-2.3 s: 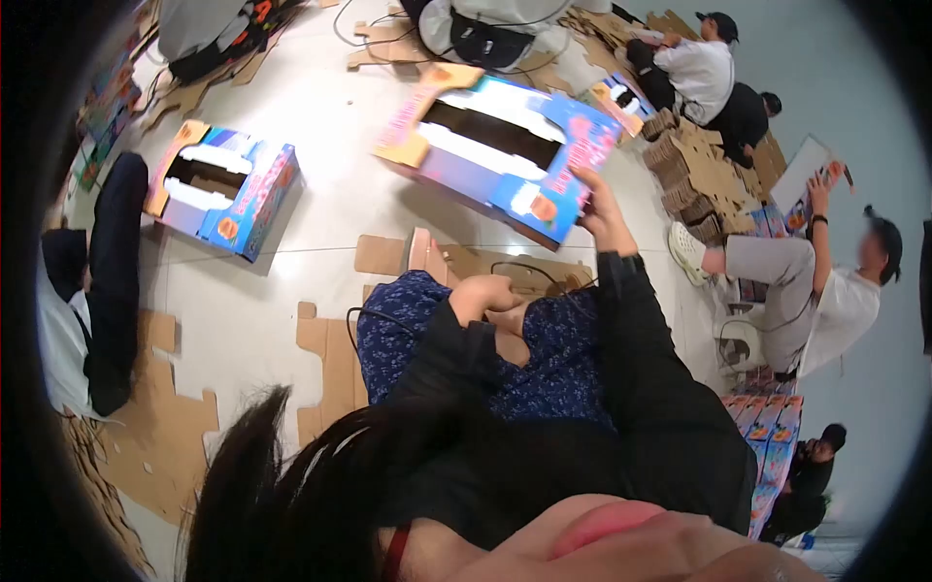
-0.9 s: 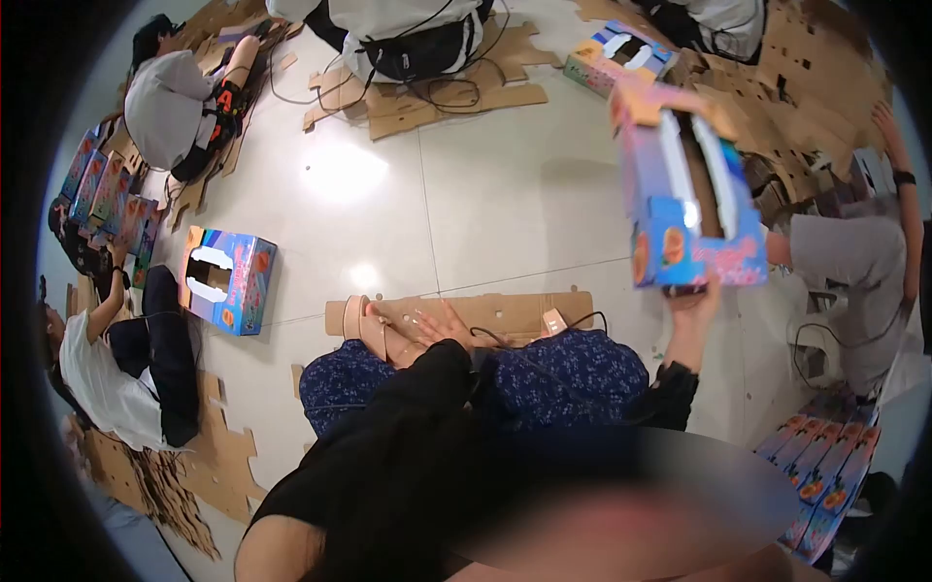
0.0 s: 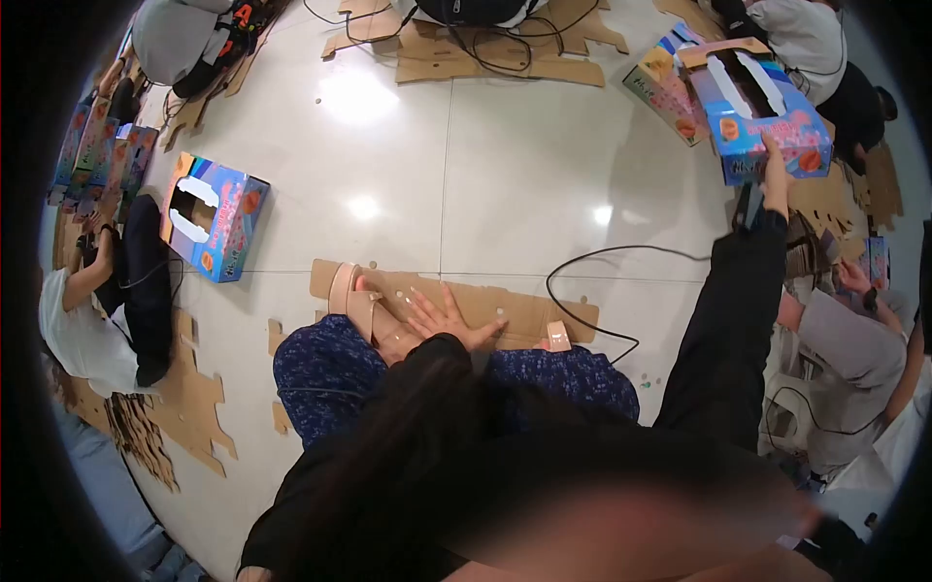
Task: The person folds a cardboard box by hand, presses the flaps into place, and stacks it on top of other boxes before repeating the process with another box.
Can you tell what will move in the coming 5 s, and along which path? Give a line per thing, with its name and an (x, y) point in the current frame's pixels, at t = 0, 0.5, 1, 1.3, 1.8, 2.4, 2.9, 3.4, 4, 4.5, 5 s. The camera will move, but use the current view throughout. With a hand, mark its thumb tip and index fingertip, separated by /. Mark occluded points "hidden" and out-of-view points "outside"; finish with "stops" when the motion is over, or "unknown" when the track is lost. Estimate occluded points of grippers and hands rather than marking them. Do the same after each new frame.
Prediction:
blue and orange peach box: (757, 109) (777, 283) (721, 284) (694, 275) (701, 280) (733, 302) stops
blue and orange peach box: (670, 84) (670, 212) (639, 286) (643, 321) stops
blue and orange peach box: hidden hidden hidden hidden hidden (70, 354) (70, 354) (70, 354) (70, 354) (73, 343) (90, 387)
blue and orange peach box: hidden hidden hidden hidden hidden (120, 327) (120, 327) (120, 327) (128, 286) (133, 323) (172, 345)
right hand: (764, 133)/(772, 154) (808, 377)/(828, 370) (739, 393)/(717, 375) (701, 398)/(700, 393) (647, 363)/(695, 337) (683, 366)/(725, 358) (495, 416)/(504, 393) (459, 421)/(450, 390) stops

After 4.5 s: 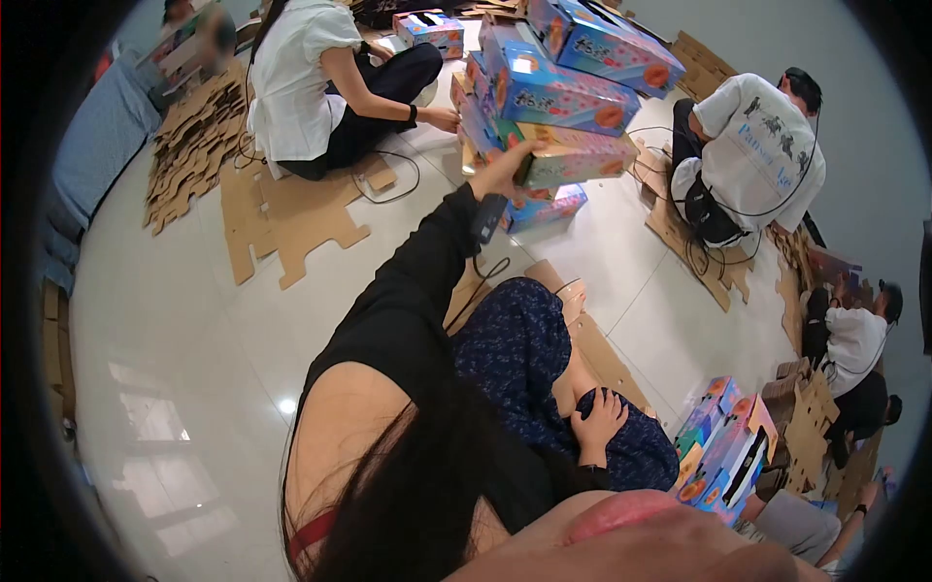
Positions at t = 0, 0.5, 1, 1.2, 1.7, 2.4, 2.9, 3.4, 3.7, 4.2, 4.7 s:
blue and orange peach box: (604, 41) (694, 112) (742, 187) (721, 195) (702, 222) (730, 304) (718, 338) (689, 350) (693, 353) (673, 330) (673, 326)
blue and orange peach box: (553, 84) (620, 139) (624, 199) (603, 214) (589, 220) (574, 212) (566, 207) (571, 211) (583, 213) (581, 214) (570, 209)
blue and orange peach box: (556, 148) (609, 203) (607, 273) (582, 298) (549, 328) (535, 329) (561, 318) (559, 321) (565, 323) (563, 324) (555, 323)
left hand: (542, 147)/(547, 155) (606, 220)/(604, 223) (556, 270)/(546, 248) (515, 295)/(514, 262) (491, 323)/(498, 265) (474, 315)/(487, 287) (464, 305)/(472, 285) (468, 308)/(478, 286) (473, 305)/(479, 291) (474, 304)/(482, 292) (466, 307)/(476, 282)
right hand: (582, 411)/(601, 389) (582, 415)/(602, 390) (633, 381)/(647, 371) (681, 355)/(670, 344) (748, 328)/(708, 290) (743, 414)/(727, 385) (725, 402)/(708, 391) (656, 370)/(684, 370) (628, 374)/(666, 351) (654, 380)/(676, 361) (656, 369)/(682, 360)

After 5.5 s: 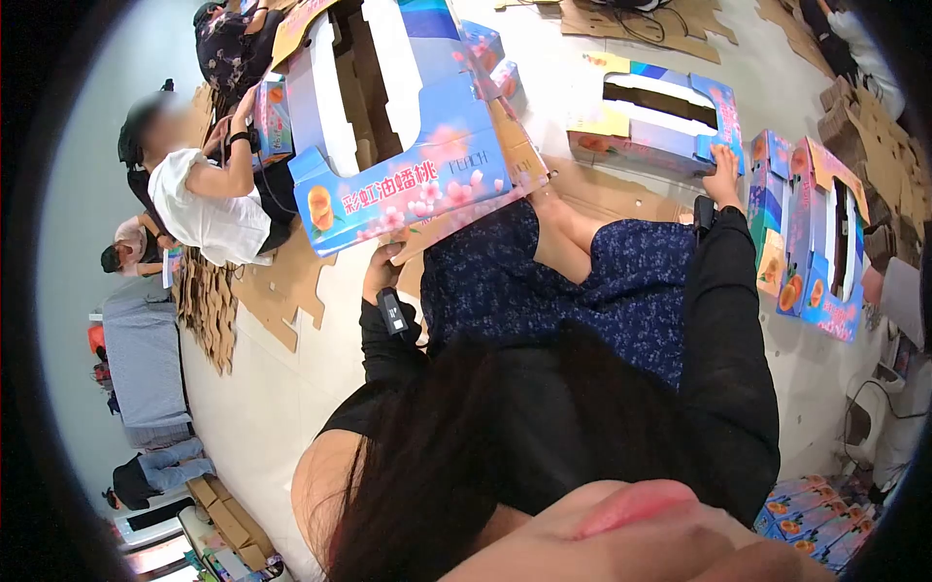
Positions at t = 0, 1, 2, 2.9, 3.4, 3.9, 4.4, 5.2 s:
blue and orange peach box: (655, 116) (649, 148) stops
blue and orange peach box: (386, 102) (373, 120) (452, 91) (590, 106) (676, 97) (670, 101) (672, 102) (663, 81)
blue and orange peach box: (481, 201) (421, 234) (403, 161) (423, 128) (426, 129) stops
left hand: (393, 244)/(404, 230) (396, 246)/(384, 205) (396, 247)/(390, 204) (394, 241)/(407, 222) (394, 242)/(407, 223) (393, 244)/(406, 226) (395, 245)/(409, 224) (393, 250)/(404, 231)
right hand: (711, 175)/(712, 145) (386, 227)/(333, 197) (521, 142)/(518, 136) (695, 191)/(679, 178) (758, 166)/(770, 175) (654, 160)/(661, 115) (676, 142)/(663, 102) (681, 127)/(663, 95)

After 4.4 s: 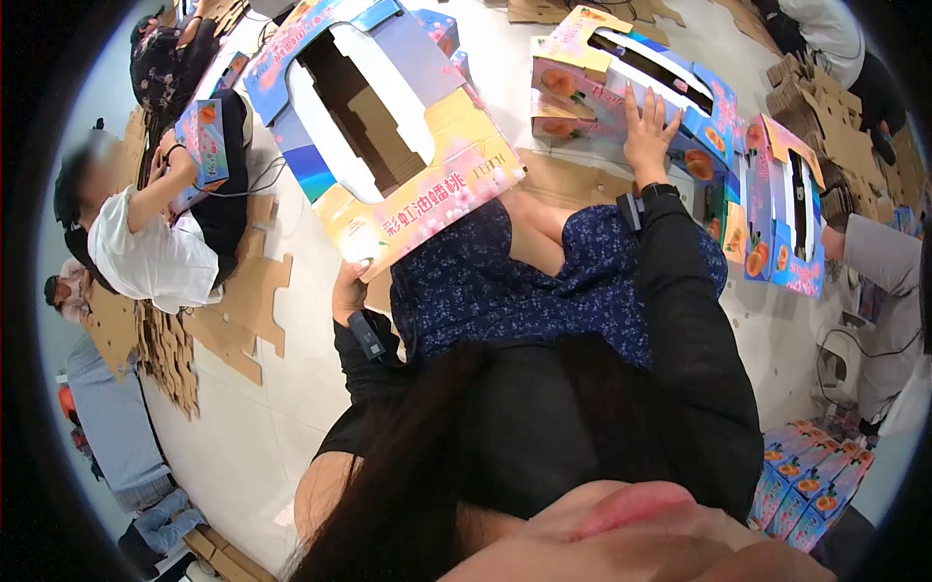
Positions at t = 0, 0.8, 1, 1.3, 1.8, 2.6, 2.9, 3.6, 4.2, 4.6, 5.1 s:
blue and orange peach box: (635, 87) (620, 61) (623, 60) (622, 56) (614, 53) (608, 52) (592, 52) (574, 57) (585, 47) (611, 57) (623, 51)
right hand: (639, 126)/(628, 88) (641, 111)/(624, 81) (633, 113)/(625, 73) (634, 108)/(622, 48) (636, 111)/(626, 54) (639, 111)/(625, 54) (639, 111)/(619, 51) (580, 50)/(600, 30) (590, 49)/(603, 31) (700, 62)/(722, 67) (695, 81)/(705, 77)

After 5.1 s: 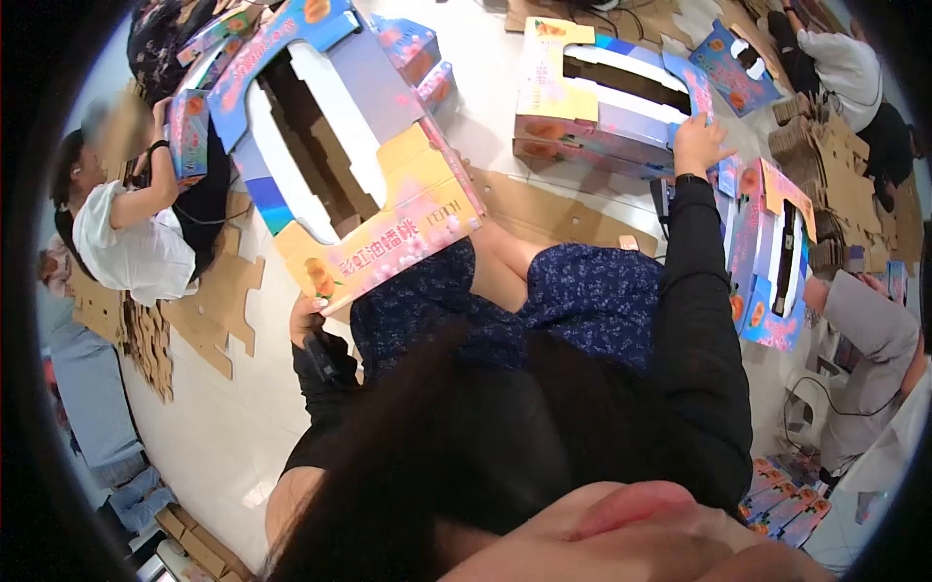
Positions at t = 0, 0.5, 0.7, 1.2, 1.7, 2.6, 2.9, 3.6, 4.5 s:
blue and orange peach box: (615, 90) (604, 140) stops
blue and orange peach box: (339, 153) (340, 159) (334, 176) (502, 178) (530, 195) (663, 137) (660, 65) (629, 67) (631, 62)
left hand: (318, 298)/(328, 268) (320, 297)/(324, 258) (322, 297)/(334, 254) (490, 353)/(420, 267) (442, 392)/(401, 285) (428, 312)/(401, 263) (430, 301)/(411, 276) (431, 293)/(418, 274) (436, 292)/(427, 274)
right hand: (695, 119)/(707, 115) (623, 193)/(641, 170) (602, 228)/(626, 204) (531, 311)/(531, 273) (702, 317)/(649, 273) (762, 231)/(737, 207) (724, 106)/(703, 97) (666, 87)/(653, 87) (678, 42)/(731, 44)

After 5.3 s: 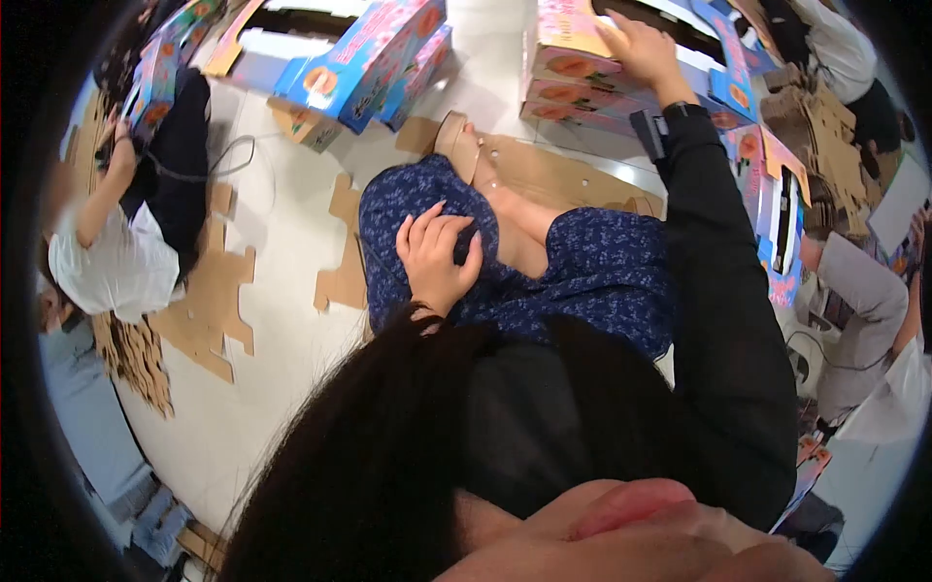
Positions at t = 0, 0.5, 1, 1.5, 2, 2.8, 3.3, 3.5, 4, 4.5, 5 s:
blue and orange peach box: (323, 51) (323, 51) (323, 51) (323, 51) (323, 51) (306, 45) (339, 31) (397, 49) (524, 104) (521, 73) (505, 56)
left hand: (476, 237)/(469, 222) (539, 194)/(510, 136) (551, 94)/(517, 46) (557, 92)/(538, 47) (522, 73)/(475, 33) (315, 90)/(334, 72) (369, 113)/(398, 82) (469, 161)/(485, 116) (602, 291)/(609, 260) (599, 294)/(607, 252) (232, 229)/(243, 152)
right hand: (603, 35)/(611, 11) (667, 66)/(706, 52) (716, 142)/(739, 137) (693, 135)/(720, 127) (699, 135)/(737, 135) (712, 264)/(727, 250) (686, 254)/(696, 236) (617, 283)/(641, 233) (608, 275)/(631, 219) (630, 255)/(614, 218) (636, 238)/(604, 204)

